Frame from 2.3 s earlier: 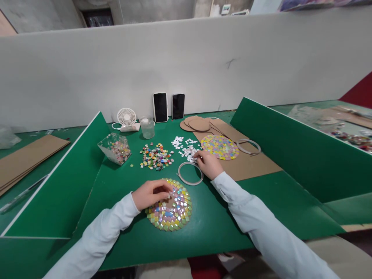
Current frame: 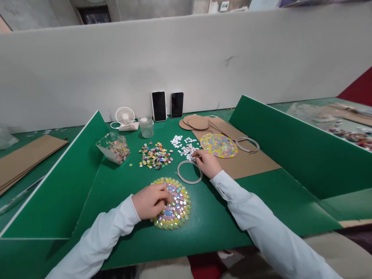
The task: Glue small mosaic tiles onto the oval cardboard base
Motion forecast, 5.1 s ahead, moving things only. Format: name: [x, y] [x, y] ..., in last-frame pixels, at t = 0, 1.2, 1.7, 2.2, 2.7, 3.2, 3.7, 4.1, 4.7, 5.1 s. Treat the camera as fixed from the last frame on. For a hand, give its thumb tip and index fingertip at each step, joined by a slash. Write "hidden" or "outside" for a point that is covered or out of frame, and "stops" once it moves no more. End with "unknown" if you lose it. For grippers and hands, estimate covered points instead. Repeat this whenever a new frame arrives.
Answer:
left hand: [161, 201]/[171, 207] [150, 172]/[153, 173] [130, 165]/[135, 164] [131, 166]/[132, 165] [158, 172]/[154, 154] [152, 153]/[152, 153] [163, 159]/[166, 151] [158, 157]/[160, 153] [156, 154]/[157, 155] [157, 154]/[156, 155]

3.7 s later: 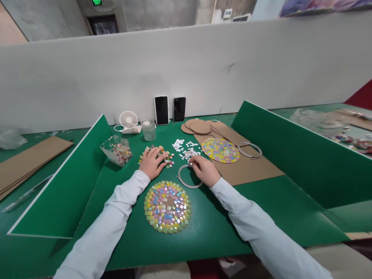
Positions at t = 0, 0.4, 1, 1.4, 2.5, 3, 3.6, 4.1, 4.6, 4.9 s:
left hand: [165, 162]/[168, 154] [160, 160]/[162, 156] [158, 157]/[159, 158] [159, 157]/[158, 158] [160, 157]/[160, 158] [155, 156]/[158, 153] [156, 154]/[159, 152] [157, 154]/[156, 157] [153, 154]/[149, 153] [157, 168]/[154, 152]

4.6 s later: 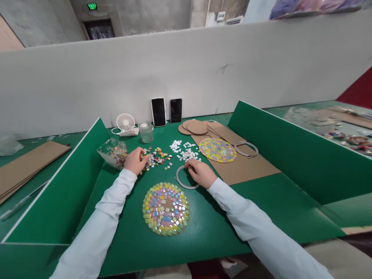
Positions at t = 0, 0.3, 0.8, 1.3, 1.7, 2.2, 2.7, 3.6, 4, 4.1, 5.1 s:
small pale pink mosaic tile: hidden hidden hidden hidden hidden hidden [151, 160] [169, 163] [170, 165] [170, 166] [172, 170]
left hand: [150, 156]/[146, 155] [155, 171]/[152, 154] [153, 164]/[152, 158] [152, 163]/[152, 164] [153, 162]/[153, 163] [150, 160]/[151, 163] [156, 159]/[153, 162] [171, 165]/[171, 163] [171, 167]/[170, 165] [171, 167]/[170, 165] [173, 172]/[173, 169]

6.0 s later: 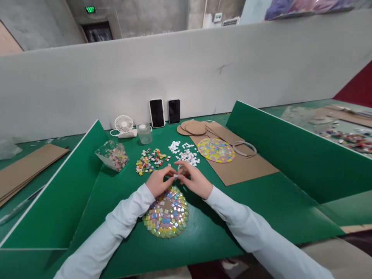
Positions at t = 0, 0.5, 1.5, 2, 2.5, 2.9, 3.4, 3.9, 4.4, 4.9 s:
left hand: [176, 178]/[178, 176] [176, 179]/[178, 178] [176, 180]/[178, 178] [174, 177]/[175, 182] [174, 172]/[173, 178] [174, 171]/[172, 177] [172, 171]/[171, 178] [171, 170]/[170, 178] [174, 170]/[170, 177] [170, 168]/[168, 173]
right hand: [179, 175]/[174, 165] [178, 177]/[174, 165] [175, 176]/[177, 178] [177, 178]/[176, 182] [178, 175]/[177, 179] [178, 173]/[176, 177] [177, 174]/[174, 176] [177, 174]/[174, 176] [178, 174]/[175, 177] [181, 172]/[178, 176]

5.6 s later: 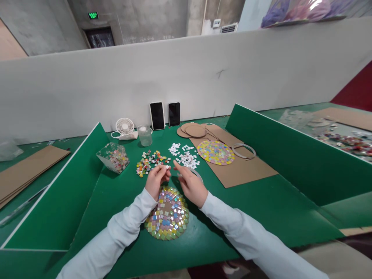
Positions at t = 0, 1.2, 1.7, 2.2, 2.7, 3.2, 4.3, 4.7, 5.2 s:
small pale pink mosaic tile: [168, 167] [175, 174] [176, 175] [176, 177] [177, 177] [177, 177] [175, 175] stops
left hand: [168, 167]/[170, 169] [177, 172]/[173, 177] [176, 174]/[173, 177] [177, 176]/[175, 178] [178, 176]/[175, 179] [180, 176]/[176, 179] [178, 174]/[174, 177] [176, 177]/[175, 179] [175, 175]/[175, 176]
right hand: [182, 178]/[171, 167] [178, 175]/[176, 178] [179, 176]/[176, 179] [179, 178]/[177, 181] [180, 179]/[180, 182] [180, 179]/[180, 183] [179, 176]/[177, 179] [179, 178]/[178, 181] [181, 175]/[181, 177]

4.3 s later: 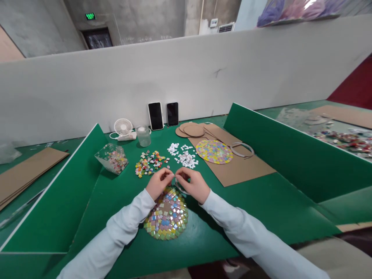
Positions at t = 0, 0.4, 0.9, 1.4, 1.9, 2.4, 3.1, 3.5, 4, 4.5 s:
right hand: [177, 176]/[176, 179] [178, 178]/[176, 182] [179, 175]/[180, 177] [181, 173]/[182, 175] [189, 167]/[190, 169] [189, 167]/[185, 167] [179, 174]/[176, 176] [177, 176]/[175, 178] [177, 177]/[176, 180] [178, 174]/[176, 174]

